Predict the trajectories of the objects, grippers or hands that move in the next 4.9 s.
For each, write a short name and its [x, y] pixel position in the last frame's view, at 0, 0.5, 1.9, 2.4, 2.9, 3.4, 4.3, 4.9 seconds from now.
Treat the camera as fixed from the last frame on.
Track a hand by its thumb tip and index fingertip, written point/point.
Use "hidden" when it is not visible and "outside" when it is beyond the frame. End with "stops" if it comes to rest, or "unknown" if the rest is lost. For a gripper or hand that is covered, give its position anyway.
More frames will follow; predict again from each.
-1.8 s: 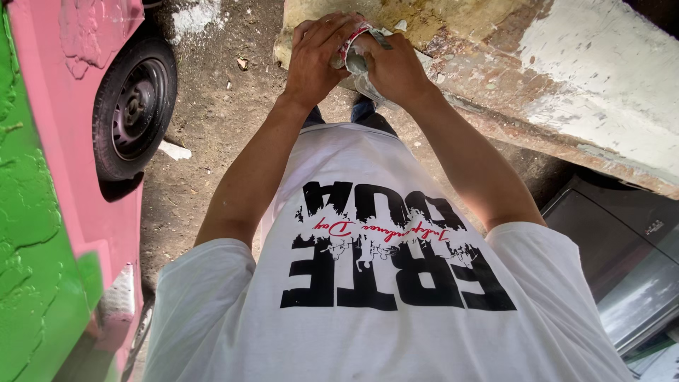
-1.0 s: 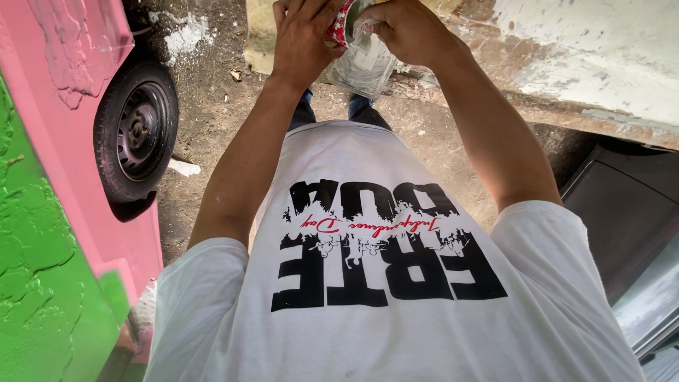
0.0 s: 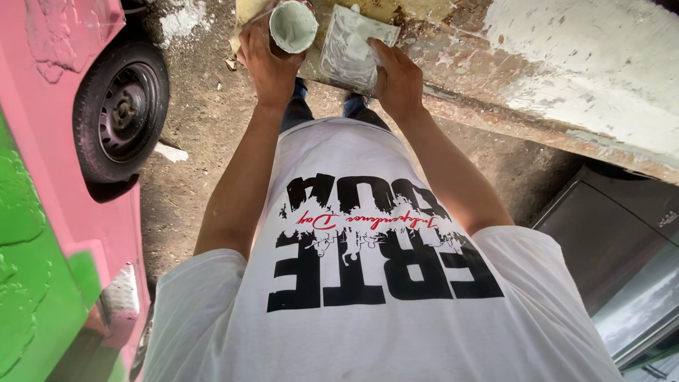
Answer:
red and white putty can: [292, 29] outside stops
square putty mixing board: [356, 49] [342, 53] [342, 71] [339, 69] [336, 63] [343, 62] [344, 52] [363, 50]
small flat putty scraper: [370, 51] [367, 44] [398, 37] [392, 40] [361, 39] [367, 67] [373, 45] [402, 56]
left hand: [307, 48]/[273, 13] [323, 67]/[302, 55] [304, 42]/[311, 45] [296, 40]/[301, 42] [299, 30]/[301, 35] [307, 27]/[307, 33] [329, 47]/[322, 19] [323, 18]/outside
right hand: [379, 60]/[371, 40] [369, 48]/[368, 36] [409, 38]/[406, 32] [396, 44]/[396, 39] [372, 60]/[357, 46] [380, 67]/[355, 61] [377, 49]/[370, 46] [415, 65]/[411, 64]

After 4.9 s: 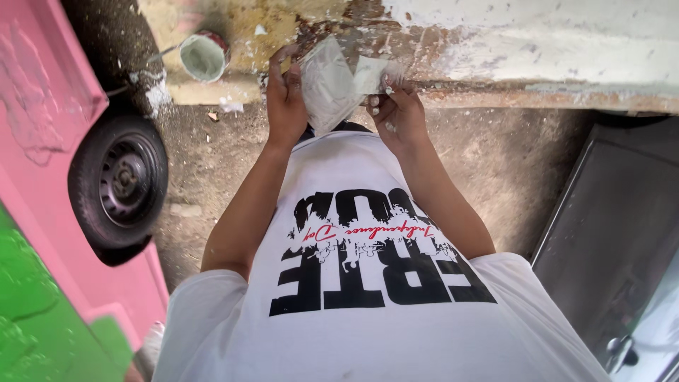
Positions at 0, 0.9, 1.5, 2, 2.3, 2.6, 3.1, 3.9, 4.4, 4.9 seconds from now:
square putty mixing board: [327, 85] [332, 66] [331, 68] [332, 69] [335, 69] [340, 68] [328, 70] [330, 41] [342, 37] [368, 34]
small flat putty scraper: [373, 75] [456, 44] [420, 51] [394, 53] [464, 66] [433, 41] [459, 61] [423, 48] [364, 54] [426, 64]
left hand: [293, 66]/[293, 48] [295, 42]/[299, 29] [292, 43]/[296, 26] [292, 42]/[296, 26] [296, 41]/[299, 24] [300, 41]/[303, 25] [289, 40]/[289, 24] [287, 12]/outside outside [332, 22]/[347, 22]
right hand: [388, 79]/[383, 79] [469, 48]/[458, 51] [427, 68]/[431, 47] [393, 73]/[396, 53] [471, 69]/[468, 64] [445, 54]/[437, 49] [463, 59]/[460, 57] [418, 63]/[430, 45] [358, 82]/[360, 64] [434, 73]/[435, 60]

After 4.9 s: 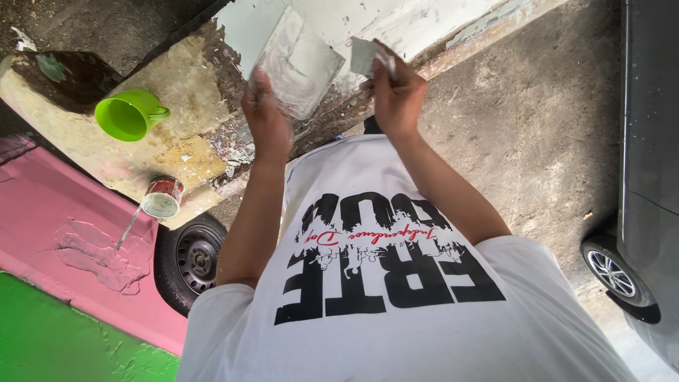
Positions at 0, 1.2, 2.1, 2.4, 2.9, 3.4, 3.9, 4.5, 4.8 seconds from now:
square putty mixing board: [298, 64] [281, 92] [293, 94] [279, 91] [295, 95] [299, 102] [301, 99] [287, 92] [270, 97]
small flat putty scraper: [367, 56] [313, 100] [320, 66] [326, 110] [315, 65] [308, 92] [316, 107] [340, 77] [374, 40]
left hand: [258, 76]/[276, 63] [241, 79]/[264, 82] [254, 72]/[267, 94] [233, 71]/[261, 82] [253, 73]/[263, 101] [273, 79]/[279, 94] [270, 76]/[279, 95] [266, 86]/[271, 77] [244, 91]/[254, 91]
right hand: [379, 61]/[375, 46] [330, 91]/[301, 101] [344, 68]/[306, 77] [326, 96]/[306, 102] [335, 67]/[305, 71] [332, 96]/[306, 97] [340, 105]/[315, 100] [353, 79]/[346, 80] [376, 51]/[374, 39]

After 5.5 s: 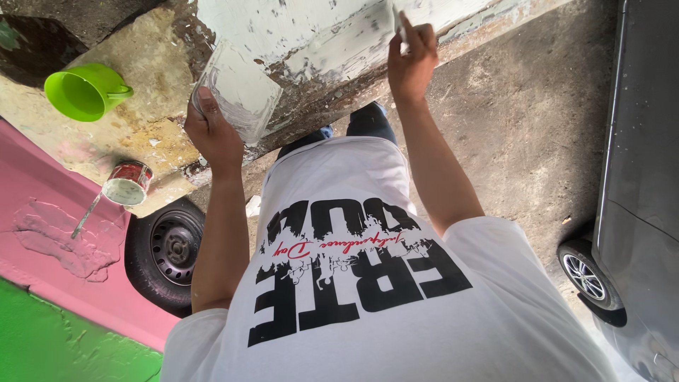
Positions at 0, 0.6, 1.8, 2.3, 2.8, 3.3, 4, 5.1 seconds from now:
square putty mixing board: [239, 92] [218, 84] [218, 81] [222, 81] [219, 82] [223, 81] [224, 83] [219, 79]
small flat putty scraper: [397, 23] [294, 76] [326, 53] [313, 65] [398, 38] [330, 75] hidden [312, 84]
left hand: [203, 91]/[221, 88] [164, 98]/[189, 107] [163, 98]/[186, 116] [168, 96]/[190, 117] [166, 99]/[187, 119] [167, 97]/[187, 121] [167, 100]/[189, 120] [162, 95]/[184, 115]
right hand: [398, 34]/[397, 14] [299, 85]/[292, 68] [336, 67]/[324, 48] [323, 76]/[313, 57] [394, 37]/[394, 33] [339, 85]/[327, 64] unknown

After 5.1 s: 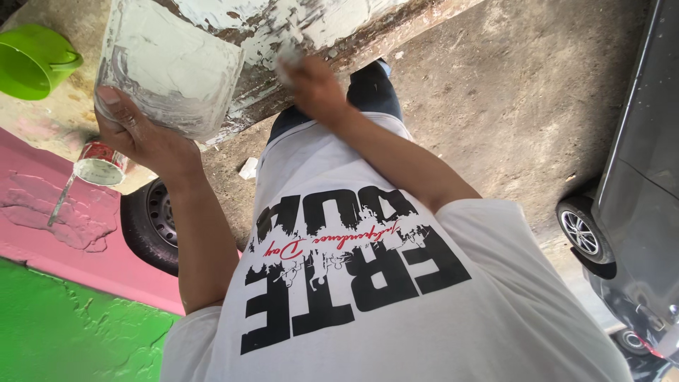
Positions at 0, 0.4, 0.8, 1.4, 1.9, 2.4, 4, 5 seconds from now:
square putty mixing board: [170, 69] [173, 69] [171, 70] [166, 73] [161, 75] [183, 67] [191, 71] [189, 82]
small flat putty scraper: [286, 59] [419, 11] [306, 49] [366, 29] [299, 28] [288, 49] hidden [275, 42]
left hand: [102, 97]/[136, 115] [101, 97]/[135, 110] [103, 97]/[135, 121] [100, 101]/[129, 113] [97, 111]/[109, 97] [106, 89]/[135, 95] [114, 98]/[143, 109] [123, 113]/[150, 130]
right hand: [297, 74]/[283, 61] [407, 12]/outside [320, 62]/[306, 39] [364, 30]/[360, 9] [303, 44]/[294, 15] [304, 63]/[296, 46] outside [295, 45]/[284, 27]

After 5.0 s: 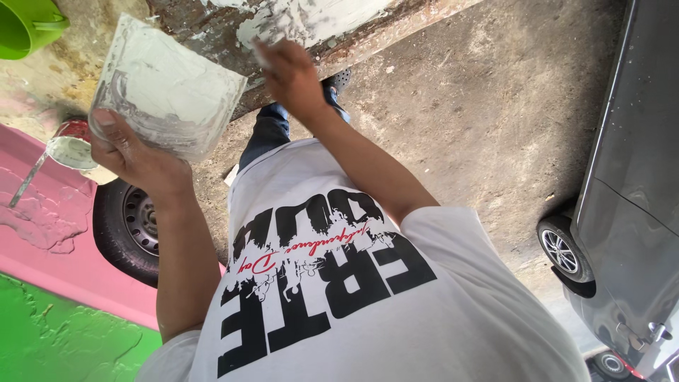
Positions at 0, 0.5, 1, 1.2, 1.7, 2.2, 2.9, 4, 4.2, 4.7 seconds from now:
square putty mixing board: [170, 88] [183, 82] [181, 83] [186, 78] [187, 80] [185, 82] [243, 52] [247, 83] [253, 92] [242, 84]
small flat putty scraper: [260, 53] [288, 6] [268, 63] [260, 89] [316, 22] [314, 28] [309, 40] [270, 59] [293, 57] [251, 65]
left hand: [99, 117]/[128, 134] [113, 105]/[128, 101] [109, 103]/[129, 103] [115, 99]/[127, 94] [118, 100]/[136, 97] [116, 109]/[129, 102] [212, 75]/[222, 54] [204, 72]/[224, 89] [208, 73]/[222, 93] [189, 61]/[219, 81]
right hand: [279, 57]/[268, 39] [303, 24]/[296, 16] unknown

